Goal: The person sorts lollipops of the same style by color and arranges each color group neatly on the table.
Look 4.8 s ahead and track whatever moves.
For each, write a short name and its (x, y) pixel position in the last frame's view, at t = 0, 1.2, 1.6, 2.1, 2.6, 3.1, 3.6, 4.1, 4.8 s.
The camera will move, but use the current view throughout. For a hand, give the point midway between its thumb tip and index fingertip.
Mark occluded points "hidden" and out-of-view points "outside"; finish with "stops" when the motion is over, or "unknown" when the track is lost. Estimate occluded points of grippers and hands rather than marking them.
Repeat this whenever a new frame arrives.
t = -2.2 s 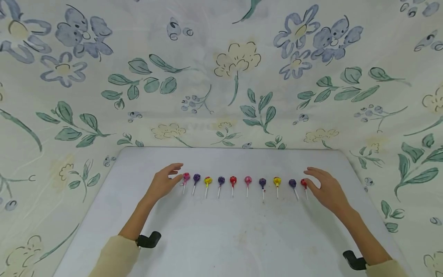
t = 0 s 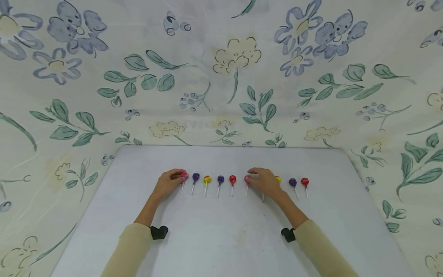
pink lollipop: (185, 176) (184, 176) (183, 170) (183, 168) (179, 167) stops
pink lollipop: (247, 179) (246, 179) (246, 178) (246, 179) (246, 179) (242, 166) (214, 161) (200, 160) (188, 164)
left hand: (174, 174) (174, 173) (172, 168) (173, 165) (169, 165) stops
right hand: (235, 175) (233, 177) (233, 177) (233, 177) (233, 177) (229, 164) (203, 160) (188, 158) (177, 162)

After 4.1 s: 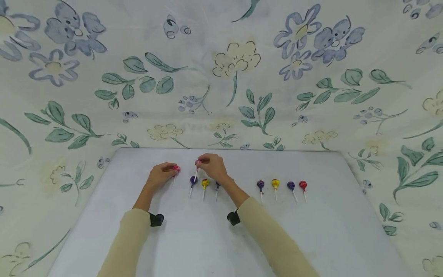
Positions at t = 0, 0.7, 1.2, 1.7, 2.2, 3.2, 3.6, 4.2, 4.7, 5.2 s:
pink lollipop: (198, 163) (186, 167) (185, 170) stops
left hand: (167, 168) (167, 167) (166, 168) (166, 167) (166, 168) (165, 167) (165, 167) (163, 165) (178, 170) (184, 177)
right hand: (186, 161) (175, 165) (175, 168) (174, 169) (173, 169) (180, 165) (185, 164) (194, 166) (203, 175) (206, 181)

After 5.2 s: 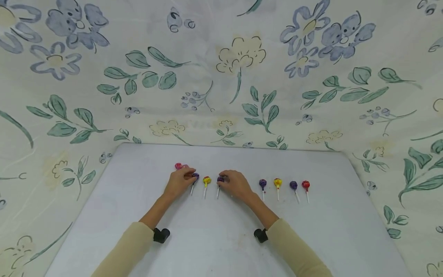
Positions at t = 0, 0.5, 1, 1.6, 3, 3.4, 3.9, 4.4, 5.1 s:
purple lollipop: (196, 177) (196, 176) (187, 178) (169, 184) stops
purple lollipop: (221, 179) (220, 180) (220, 180) (220, 181) (194, 180) (183, 181) (180, 184) stops
left hand: (186, 174) (187, 176) (178, 176) (160, 182) stops
right hand: (208, 178) (207, 180) (207, 180) (207, 180) (182, 179) (173, 179) (170, 181) stops

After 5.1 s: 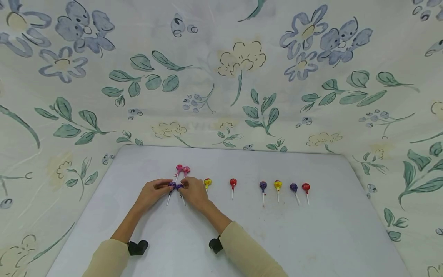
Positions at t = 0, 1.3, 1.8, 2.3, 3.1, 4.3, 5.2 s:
left hand: (162, 183) (161, 180) (158, 176) (172, 169) (197, 175) (198, 180) (198, 181)
right hand: (169, 184) (184, 172) (200, 169) (220, 166) (254, 169) (269, 179) (263, 182)

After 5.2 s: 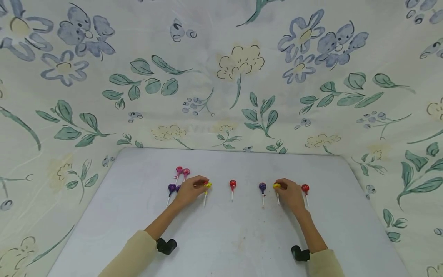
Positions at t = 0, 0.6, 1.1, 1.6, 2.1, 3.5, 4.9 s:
yellow lollipop: (208, 185) (189, 193) (167, 206) stops
yellow lollipop: (277, 185) (277, 186) (277, 186) (277, 186) (267, 182) (191, 201) (176, 207)
left hand: (198, 184) (178, 192) (158, 203) (156, 206) stops
right hand: (263, 184) (263, 183) (263, 184) (263, 184) (254, 180) (181, 199) (166, 206)

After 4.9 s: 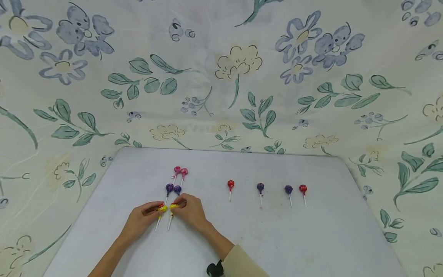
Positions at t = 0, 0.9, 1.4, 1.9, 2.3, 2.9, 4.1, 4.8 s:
left hand: (153, 206) (154, 206) (155, 206) (154, 206) (154, 205) (154, 204) (156, 193) (193, 190)
right hand: (163, 205) (162, 206) (162, 206) (162, 206) (162, 206) (162, 206) (191, 189) (226, 181)

